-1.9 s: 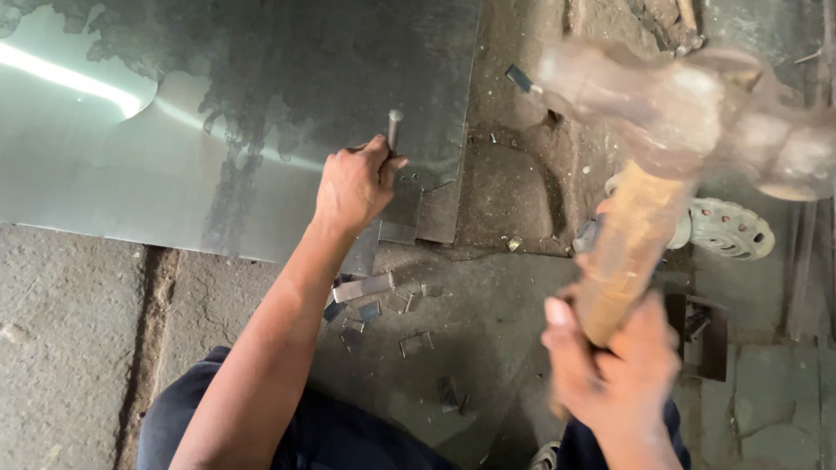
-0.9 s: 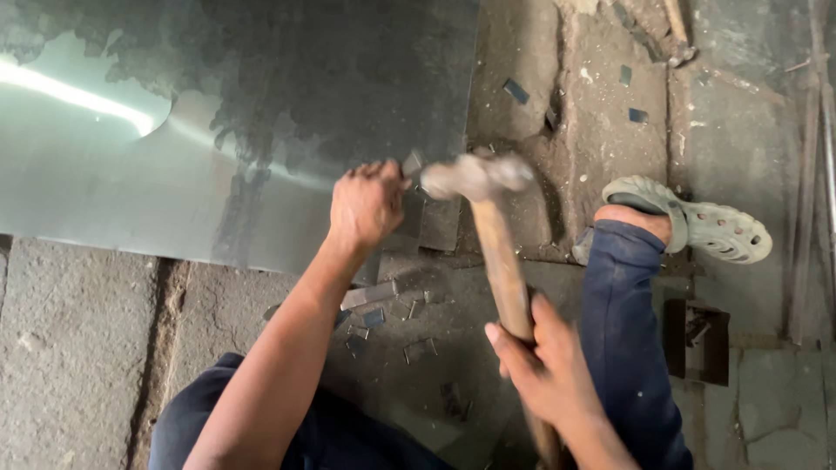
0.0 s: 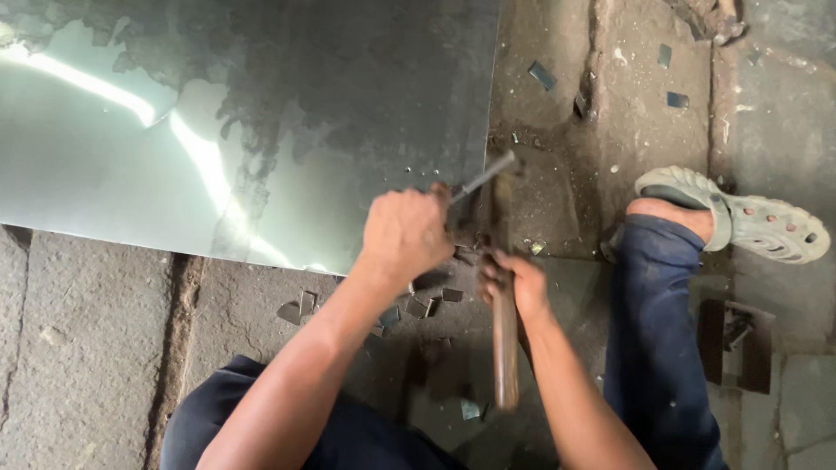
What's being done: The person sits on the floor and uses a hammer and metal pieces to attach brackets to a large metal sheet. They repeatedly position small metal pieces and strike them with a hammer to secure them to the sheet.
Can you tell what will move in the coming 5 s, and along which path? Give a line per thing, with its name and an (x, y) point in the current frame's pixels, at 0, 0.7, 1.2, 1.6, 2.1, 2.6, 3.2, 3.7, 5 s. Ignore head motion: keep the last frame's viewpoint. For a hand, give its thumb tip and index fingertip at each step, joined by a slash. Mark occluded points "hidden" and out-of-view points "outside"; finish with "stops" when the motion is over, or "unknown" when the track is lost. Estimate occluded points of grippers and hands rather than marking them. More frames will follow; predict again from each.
ball-peen hammer with wooden handle: (503, 274) (573, 301) (496, 228) (490, 235) (451, 242) (460, 242) (471, 271) (553, 389) (563, 340)
thin steel punch: (473, 184) (432, 189) (399, 126) (391, 137) (392, 139) (398, 135) (402, 149) (465, 324) (476, 386)
large metal sheet: (242, 128) (273, 152) stops
left hand: (431, 223)/(429, 200) (434, 207)/(417, 178) (383, 176)/(373, 130) (382, 175)/(372, 130) (382, 175)/(378, 131) (386, 179)/(377, 134) (384, 181)/(372, 133) (420, 322)/(412, 316) (418, 267)/(415, 253)
right hand: (501, 253)/(486, 251) (552, 340)/(555, 323) (479, 274)/(507, 235) (473, 276)/(502, 237) (452, 271)/(474, 235) (444, 281)/(471, 245) (456, 291)/(473, 267) (533, 354)/(526, 357) (476, 391)/(479, 362)

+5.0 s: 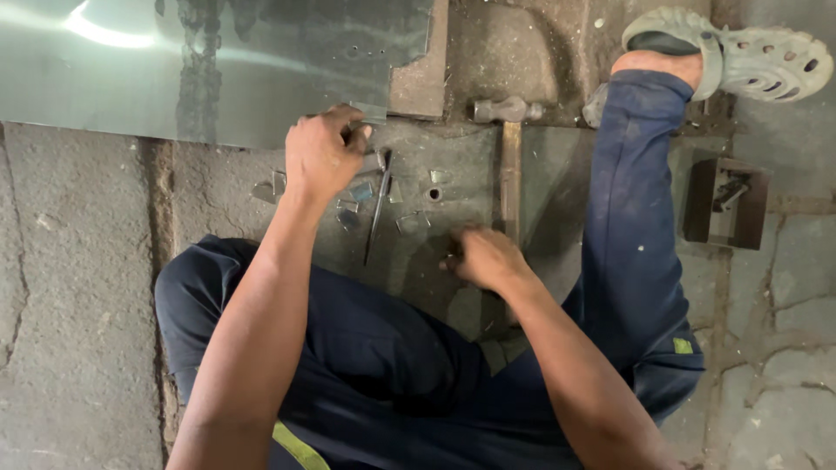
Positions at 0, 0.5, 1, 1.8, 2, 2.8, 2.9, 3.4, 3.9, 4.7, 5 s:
ball-peen hammer with wooden handle: (511, 193) (511, 193) (511, 193) (511, 193) (511, 193) (541, 177) (545, 177) (580, 171) (611, 184) stops
large metal sheet: (209, 68) (209, 68) (209, 68) (209, 68) (209, 68) (209, 68) (209, 68) (209, 68) (209, 68) (209, 68) outside
left hand: (361, 131)/(357, 117) (373, 136)/(370, 127) (408, 192)/(400, 178) (431, 222)/(419, 187) (429, 201)/(431, 181) (414, 161)/(400, 137) (394, 153)/(379, 121) (403, 155)/(391, 82) (413, 143)/(393, 90) (425, 132)/(420, 57) (427, 125)/(417, 51)
right hand: (446, 261)/(451, 236) (407, 220)/(409, 206) (497, 180)/(494, 174) (575, 166)/(569, 154) (544, 170)/(538, 169) (510, 196)/(518, 191) (510, 201)/(517, 198) (555, 169)/(548, 172) (480, 159)/(476, 154) (453, 117)/(458, 121) (464, 126)/(462, 131)

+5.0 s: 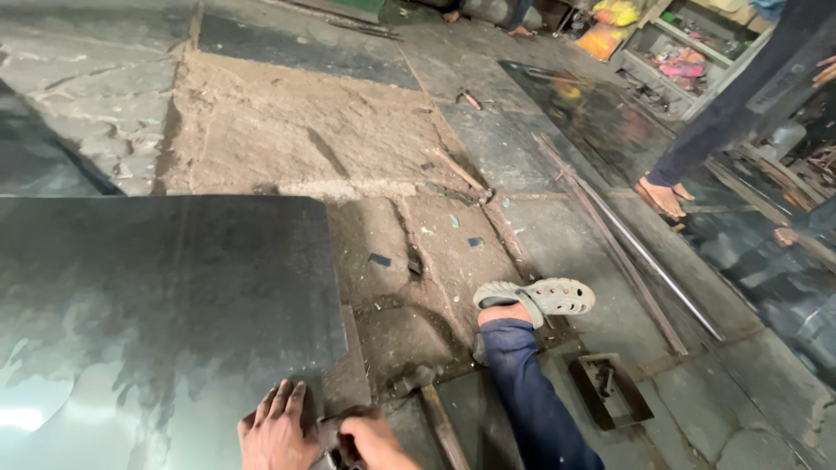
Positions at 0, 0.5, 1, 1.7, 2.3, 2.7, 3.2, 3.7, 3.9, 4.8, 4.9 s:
large metal sheet: (167, 333) (125, 333) (100, 332) (126, 310) (106, 302) (90, 295) (91, 296) (100, 295) (101, 295) (136, 297) (147, 304)
left hand: (310, 427)/(298, 378) (315, 405)/(304, 367) (316, 414)/(308, 353) (312, 420)/(306, 358) (313, 419)/(302, 363) (312, 417)/(292, 373) (308, 424)/(292, 377) (308, 418)/(292, 379) (307, 420)/(292, 376) (312, 417)/(299, 361) (310, 432)/(301, 370)
right hand: (345, 423)/(344, 427) (343, 373)/(339, 370) (327, 375)/(317, 369) (317, 365)/(297, 374) (328, 367)/(304, 371) (322, 369)/(298, 372) (320, 369)/(295, 372) (323, 371)/(299, 374) (323, 372)/(298, 374) (333, 385)/(317, 387) (336, 390)/(318, 393)

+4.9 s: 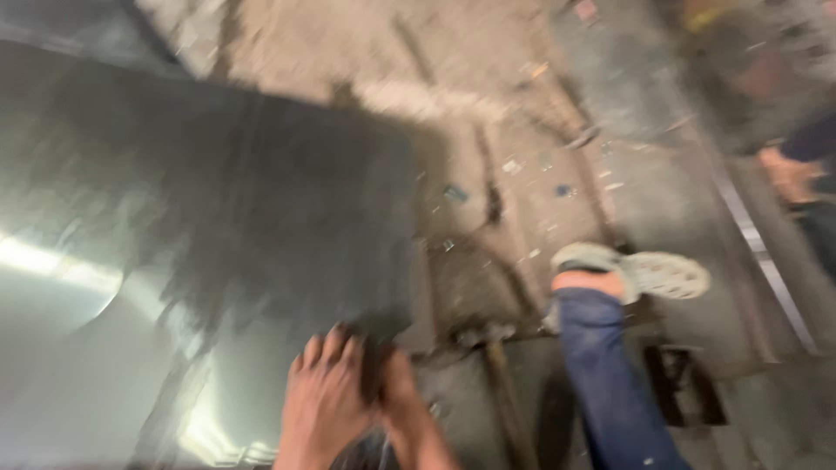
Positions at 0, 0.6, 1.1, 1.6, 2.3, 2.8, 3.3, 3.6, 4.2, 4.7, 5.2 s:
large metal sheet: (202, 268) (227, 248) (228, 254) (189, 274) (195, 277) (193, 281) (211, 294) (235, 305) (103, 304) (189, 328) (205, 356)
left hand: (366, 402)/(356, 336) (339, 378)/(340, 352) (342, 385)/(344, 349) (369, 398)/(362, 343) (369, 410)/(364, 350) (369, 408)/(367, 332) (367, 382)/(365, 340) (393, 410)/(366, 340) (381, 389)/(365, 338) (364, 395)/(366, 342) (357, 405)/(345, 340)
right hand: (378, 348)/(360, 351) (373, 356)/(369, 347) (369, 361)/(370, 351) (388, 348)/(378, 345) (389, 357)/(384, 354) (396, 371)/(397, 337) (404, 365)/(408, 336) (458, 398)/(471, 375) (456, 406)/(482, 388) (409, 427)/(410, 386) (410, 437)/(380, 403)

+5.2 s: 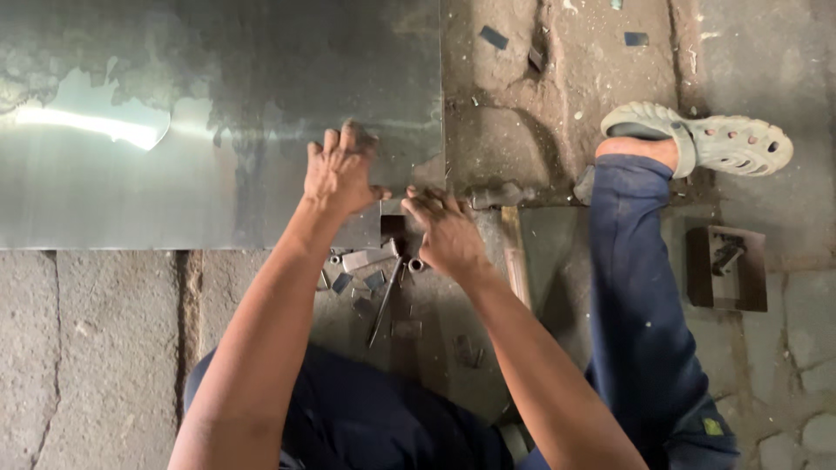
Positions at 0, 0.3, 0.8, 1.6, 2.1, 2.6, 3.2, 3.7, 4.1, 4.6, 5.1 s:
large metal sheet: (222, 124) (270, 155) stops
small flat metal bracket: (465, 350) (465, 350) (435, 263) (395, 150) (398, 156) (402, 160) (394, 161) stops
left hand: (388, 202)/(377, 140) (393, 206)/(373, 140) (397, 202)/(374, 135) (394, 208)/(367, 143) (395, 207)/(370, 142) (389, 180)/(390, 162) stops
right hand: (437, 235)/(410, 202) (432, 235)/(412, 206) (480, 354)/(465, 332) (409, 151)/(408, 144) (410, 156)/(410, 148) (412, 161)/(413, 157) (413, 165)/(416, 161) (456, 253)/(456, 242) (464, 336)/(464, 320) (352, 277)/(354, 265) (346, 277)/(349, 269)

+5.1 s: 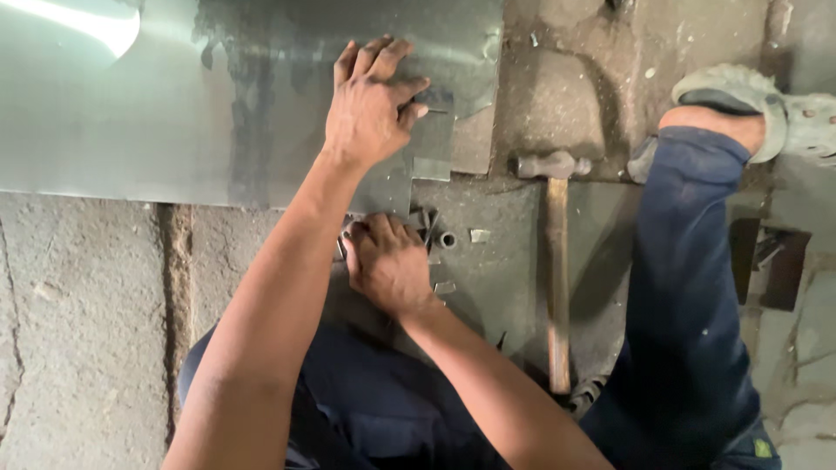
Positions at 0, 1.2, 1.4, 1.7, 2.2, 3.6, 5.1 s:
ball-peen hammer with wooden handle: (558, 261) (558, 261) (570, 247) (550, 212) (515, 175) (508, 272) (496, 251)
large metal sheet: (246, 102) (246, 102) (246, 102) (246, 102) (246, 102) (219, 102) (161, 104)
rectangular steel block: (398, 230) (398, 230) (398, 230) (398, 230) (398, 230) (436, 160) hidden
small flat metal bracket: (435, 102) (435, 91) (441, 84) (441, 78) (427, 90) (421, 95) (415, 88)
left hand: (418, 116)/(423, 89) (420, 103)/(423, 76) (425, 101)/(430, 72) (422, 101)/(426, 73) (416, 105)/(419, 77) (426, 144)/(425, 82) (435, 164)/(431, 116)
right hand: (350, 243)/(355, 234) (545, 172)/(595, 146) (553, 243)/(571, 242) (516, 241)/(548, 228) (495, 190)/(506, 202) (445, 154)/(445, 121) (489, 253)/(516, 257)

